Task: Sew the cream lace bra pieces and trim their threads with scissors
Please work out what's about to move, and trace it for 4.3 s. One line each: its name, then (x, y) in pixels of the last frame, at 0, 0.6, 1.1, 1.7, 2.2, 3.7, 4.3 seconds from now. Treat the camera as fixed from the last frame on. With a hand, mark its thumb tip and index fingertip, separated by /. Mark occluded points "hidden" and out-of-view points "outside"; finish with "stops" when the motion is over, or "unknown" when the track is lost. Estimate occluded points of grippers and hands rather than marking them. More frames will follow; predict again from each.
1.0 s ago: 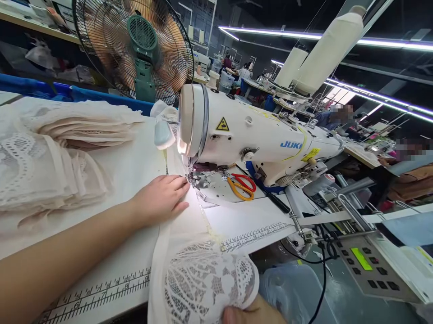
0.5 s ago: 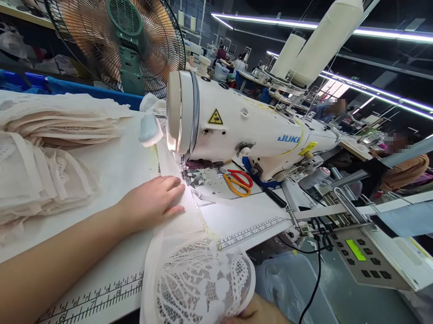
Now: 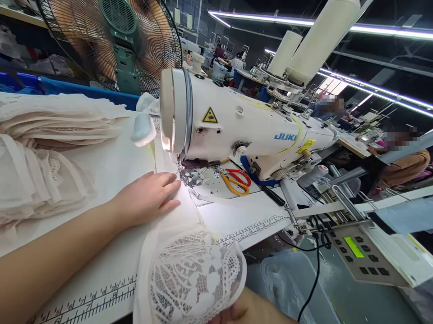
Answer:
cream lace bra piece: (189, 268) (168, 252) (159, 237) (147, 230) (147, 228) (140, 236) (139, 221)
left hand: (177, 200)/(175, 192) (174, 201)/(168, 195) (175, 193)/(171, 198) (189, 198)/(179, 198) (183, 197)/(172, 192) (174, 214)/(187, 214) (162, 191)/(182, 198)

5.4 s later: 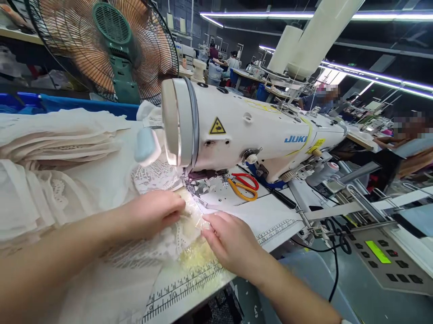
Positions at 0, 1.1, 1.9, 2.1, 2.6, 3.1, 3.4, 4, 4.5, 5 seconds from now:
cream lace bra piece: (152, 229) (167, 232) (169, 228) (167, 225) (167, 217) (165, 202) (164, 199) (167, 197) (177, 194) (180, 192)
left hand: (177, 211)/(170, 220) (174, 200)/(178, 199) (173, 197)/(178, 198) (176, 191)/(175, 196) (158, 242)/(158, 200) (158, 215)/(155, 183) (156, 204)/(152, 176) (156, 192)/(149, 176) unknown
right hand: (202, 233)/(199, 221) (200, 230)/(193, 225) (199, 224)/(193, 219) (199, 220)/(194, 217) (217, 234)/(201, 229) (212, 226)/(196, 208) (210, 229)/(192, 196) (221, 232)/(204, 224) (224, 237)/(207, 232) (225, 246)/(209, 239)

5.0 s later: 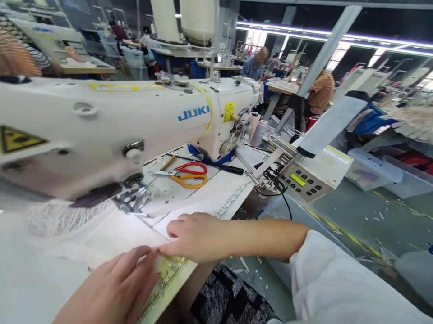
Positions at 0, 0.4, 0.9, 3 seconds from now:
cream lace bra piece: (91, 229) (83, 238) (68, 231) hidden
left hand: (153, 277)/(160, 268) (145, 282)/(156, 268) (123, 273)/(143, 255) outside
right hand: (176, 252)/(162, 253) (185, 254)/(163, 255) (172, 243)/(152, 245) (157, 251)/(155, 256)

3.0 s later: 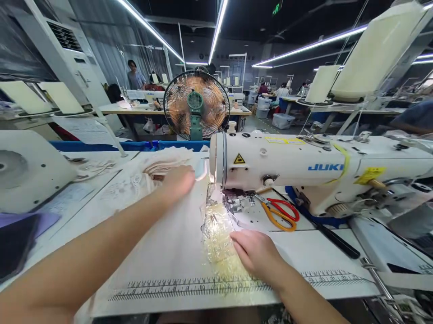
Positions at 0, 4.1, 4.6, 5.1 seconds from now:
cream lace bra piece: hidden (224, 238) (221, 220) (218, 256)
right hand: (237, 245)/(233, 247) (219, 257)/(234, 262) (224, 264)/(233, 266) (285, 241)/(281, 253)

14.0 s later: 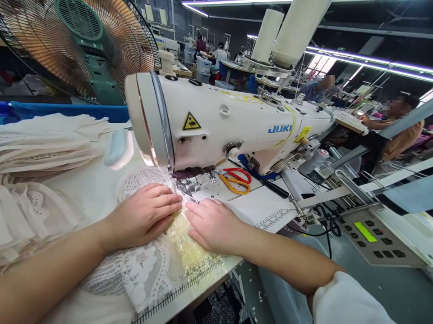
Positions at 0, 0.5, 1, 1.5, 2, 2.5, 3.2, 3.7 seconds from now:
cream lace bra piece: (135, 252) (126, 241) (130, 241) (153, 238) (160, 245) (161, 237) (164, 226) (158, 215)
left hand: (171, 214)/(184, 210) (167, 198)/(179, 196) (161, 219)/(163, 221) (160, 192)/(153, 199) (149, 217)/(169, 201) (149, 208)/(170, 192) (163, 223)/(158, 201) (147, 232)/(143, 191)
right hand: (186, 235)/(188, 219) (184, 236)/(185, 214) (190, 240)/(188, 224) (166, 261)/(169, 251) (184, 240)/(181, 220) (186, 227)/(184, 215) (199, 225)/(191, 220) (204, 226)/(189, 217)

